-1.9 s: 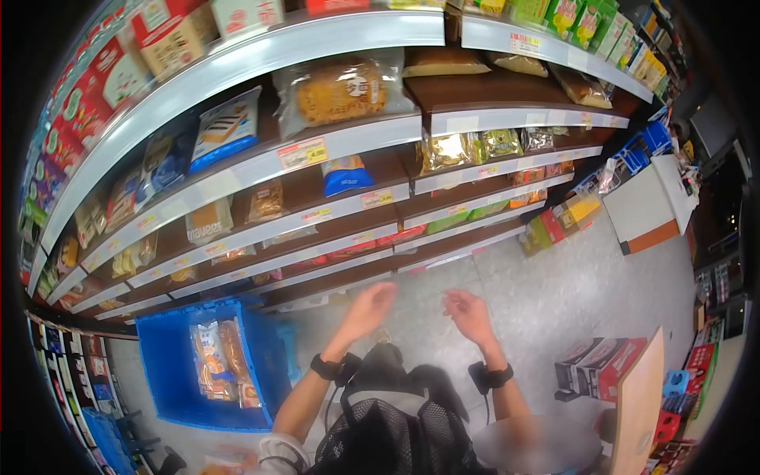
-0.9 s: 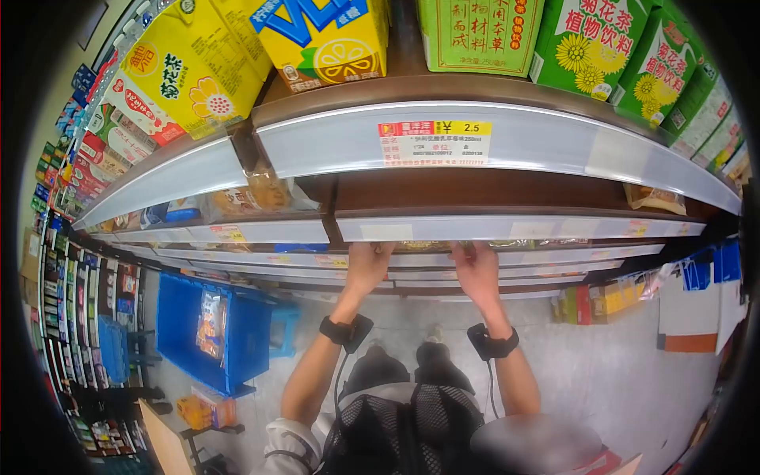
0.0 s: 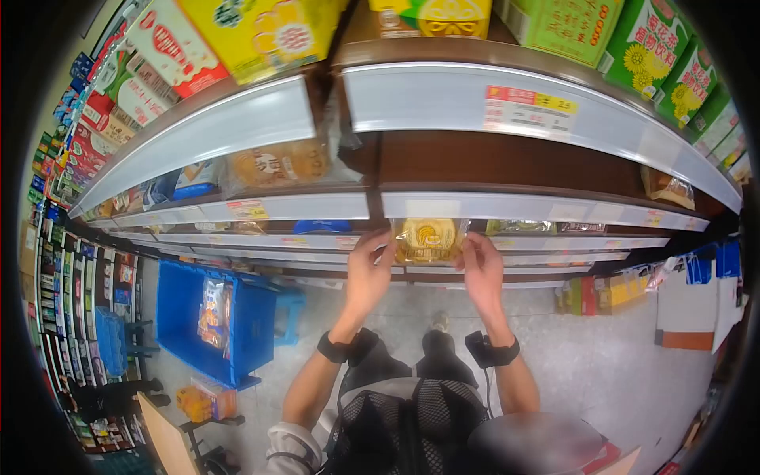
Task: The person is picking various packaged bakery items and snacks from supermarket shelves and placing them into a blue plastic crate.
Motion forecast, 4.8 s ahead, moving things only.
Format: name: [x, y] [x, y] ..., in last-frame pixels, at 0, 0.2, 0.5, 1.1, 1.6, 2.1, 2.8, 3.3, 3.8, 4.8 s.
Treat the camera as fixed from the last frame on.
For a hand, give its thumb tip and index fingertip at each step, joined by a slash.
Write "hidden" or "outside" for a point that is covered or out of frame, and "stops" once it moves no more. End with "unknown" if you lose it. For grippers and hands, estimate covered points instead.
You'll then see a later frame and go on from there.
yellow swirl cake in clear wrapper: [427, 240] [394, 258] [343, 301] [304, 370] [268, 415] [220, 380] [236, 351] [246, 353] [225, 351] [227, 350]
left hand: [393, 241]/[394, 230] [357, 265]/[361, 254] [307, 298]/[316, 290] [269, 364]/[279, 358] [244, 408]/[249, 404] [200, 377]/[203, 374] [218, 345]/[218, 345] [229, 349]/[228, 347] [211, 341]/[213, 338] [274, 391]/[281, 383]
right hand: [468, 239]/[463, 235] [429, 267]/[427, 262] [367, 313]/[369, 309] [318, 388]/[322, 384] [277, 431]/[279, 429] [219, 393]/[222, 390] [227, 358]/[235, 353] [236, 358]/[244, 355] [213, 353]/[220, 348] [309, 411]/[313, 400]

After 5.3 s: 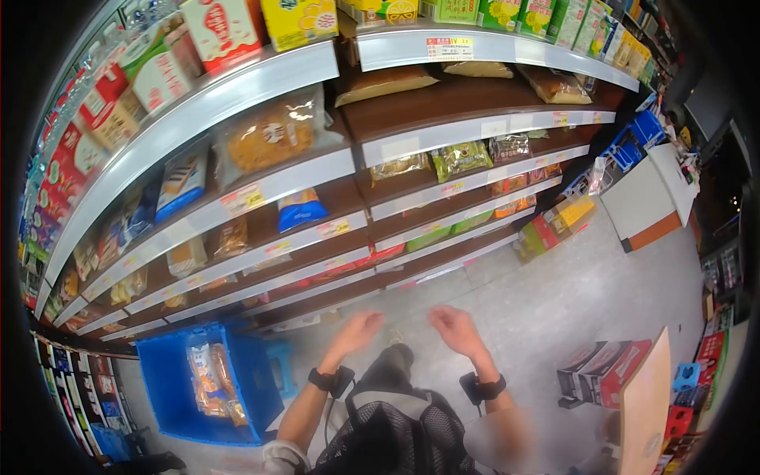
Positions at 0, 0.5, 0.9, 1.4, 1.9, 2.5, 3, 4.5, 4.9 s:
green cake in clear wrapper: [461, 158] [461, 158] [461, 158] hidden hidden [440, 212] [388, 290] [226, 429] [237, 415]
left hand: [381, 318]/[380, 314] [422, 243]/[423, 241] [444, 171]/[439, 167] [436, 172]/[432, 166] [448, 167]/[444, 162] [419, 219]/[416, 226] [363, 294]/[365, 294] [206, 434]/[208, 435] [219, 420]/[220, 419]
right hand: [434, 315]/[432, 308] [468, 233]/[463, 231] [491, 153]/[490, 150] [490, 152]/[488, 152] [490, 152]/[485, 148] [462, 195]/[460, 194] [413, 284]/[413, 279] [229, 433]/[233, 432] [236, 419]/[246, 420]

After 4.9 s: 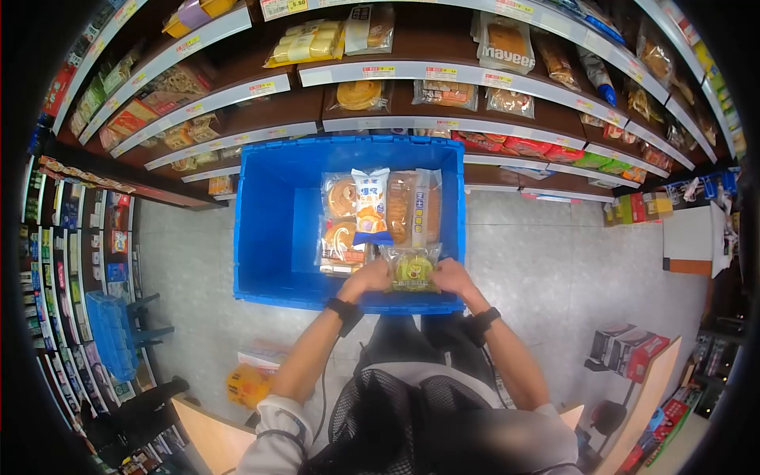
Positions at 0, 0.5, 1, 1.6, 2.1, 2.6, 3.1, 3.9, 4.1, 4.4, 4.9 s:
left hand: [392, 274]/[386, 274] [386, 277]/[385, 280] [388, 258]/[385, 253] [411, 271]/[414, 262] [498, 303]/[500, 293] [577, 307]/[577, 298] [624, 242]/[622, 238] [672, 178]/[670, 175] [679, 160]/[676, 154] [672, 136]/[669, 131] [664, 133]/[662, 128]
right hand: [429, 272]/[437, 276] [428, 272]/[432, 278] [433, 259]/[437, 258] [480, 282]/[481, 271] [558, 311]/[557, 299] [611, 311]/[609, 301] [653, 253]/[650, 248] [682, 186]/[679, 182] [687, 168]/[685, 164] [688, 150]/[685, 147] [682, 144]/[680, 141]

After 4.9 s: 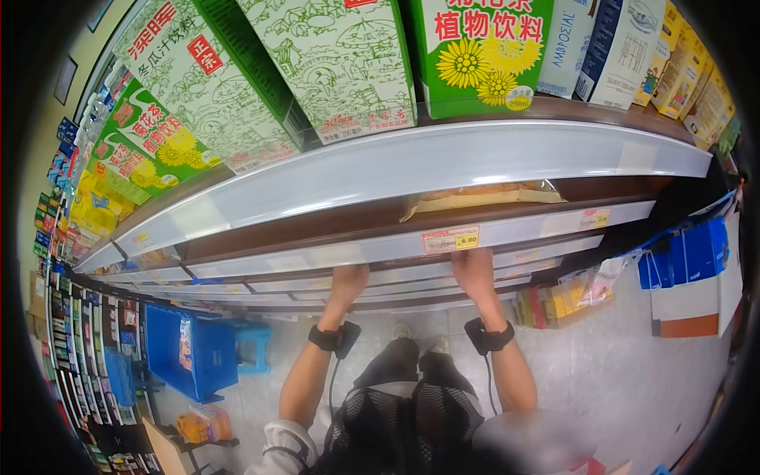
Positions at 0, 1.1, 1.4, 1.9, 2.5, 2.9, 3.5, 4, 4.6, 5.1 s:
chocolate cake in brown wrapper: hidden [339, 305] [283, 323] [254, 357] [229, 407] [207, 411] [174, 392] [179, 375] [189, 359] [192, 357]
left hand: [363, 255]/[364, 244] [300, 300]/[309, 302] [260, 318]/[262, 320] [243, 351]/[243, 353] [213, 399]/[214, 399] [196, 404]/[196, 404] [168, 391]/[169, 389] [172, 371]/[174, 370] [186, 354]/[188, 354] [187, 352]/[189, 354]
right hand: [456, 242]/[454, 237] [379, 298]/[382, 299] [306, 321]/[311, 325] [262, 364]/[270, 367] [244, 414]/[250, 415] [216, 415]/[221, 416] [177, 394]/[181, 395] [184, 376]/[187, 378] [189, 361]/[191, 362] [195, 358]/[196, 359]

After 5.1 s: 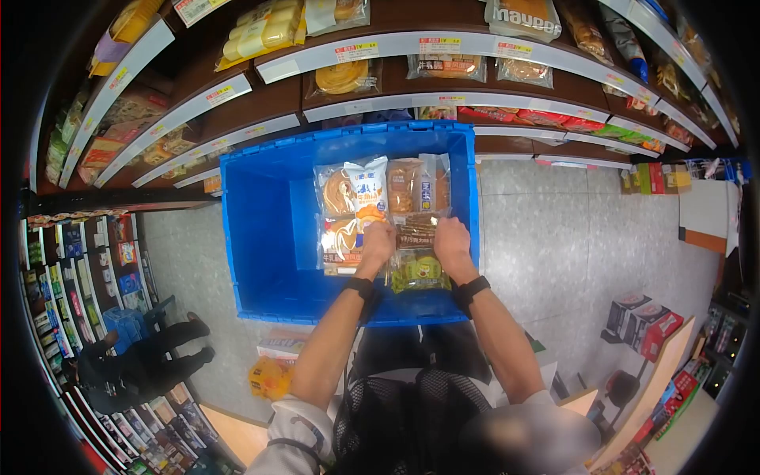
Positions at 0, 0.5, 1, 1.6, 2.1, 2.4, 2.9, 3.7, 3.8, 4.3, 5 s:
left hand: [393, 226]/[394, 230] [396, 229]/[393, 231] [387, 236]/[384, 234] [401, 251]/[404, 232] [420, 265]/[417, 256] [487, 290]/[486, 276] [611, 269]/[611, 256] [673, 181]/[670, 175] [676, 180]/[673, 174] [679, 160]/[675, 154] [663, 132]/[655, 125]
right hand: [442, 227]/[441, 228] [443, 226]/[441, 228] [453, 245]/[454, 245] [460, 276]/[464, 276] [486, 271]/[488, 269] [569, 272]/[564, 270] [645, 269]/[641, 269] [685, 206]/[683, 208] [687, 200]/[684, 201] [699, 165]/[696, 161] [683, 140]/[680, 134]

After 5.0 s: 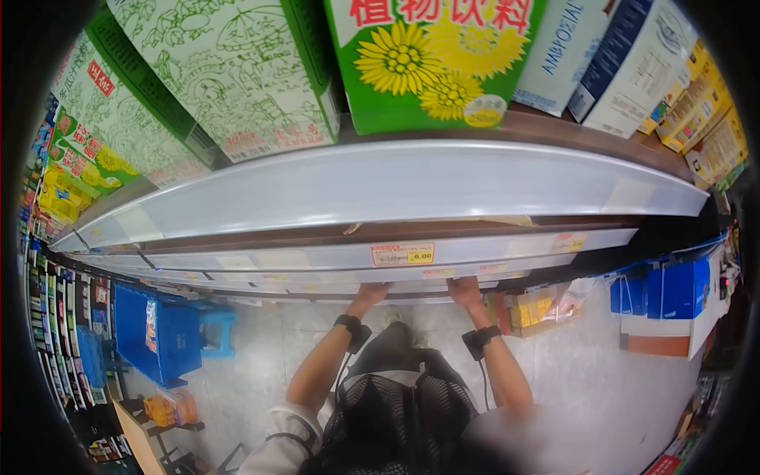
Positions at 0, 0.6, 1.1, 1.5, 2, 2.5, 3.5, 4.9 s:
snack in orange and clear wrapper: hidden hidden [404, 304] [387, 333] [329, 350] [285, 383] [191, 404] [150, 340]
left hand: [394, 275]/[391, 264] [392, 276]/[389, 265] [374, 308]/[370, 304] [362, 340]/[363, 334] [303, 345]/[307, 339] [261, 375]/[268, 368] [179, 402]/[184, 399] [143, 338]/[145, 334]
right hand: [446, 276]/[449, 264] [450, 272]/[450, 259] [431, 297]/[437, 293] [413, 328]/[416, 321] [355, 353]/[357, 348] [301, 391]/[304, 384] [195, 408]/[200, 403] [152, 340]/[158, 334]

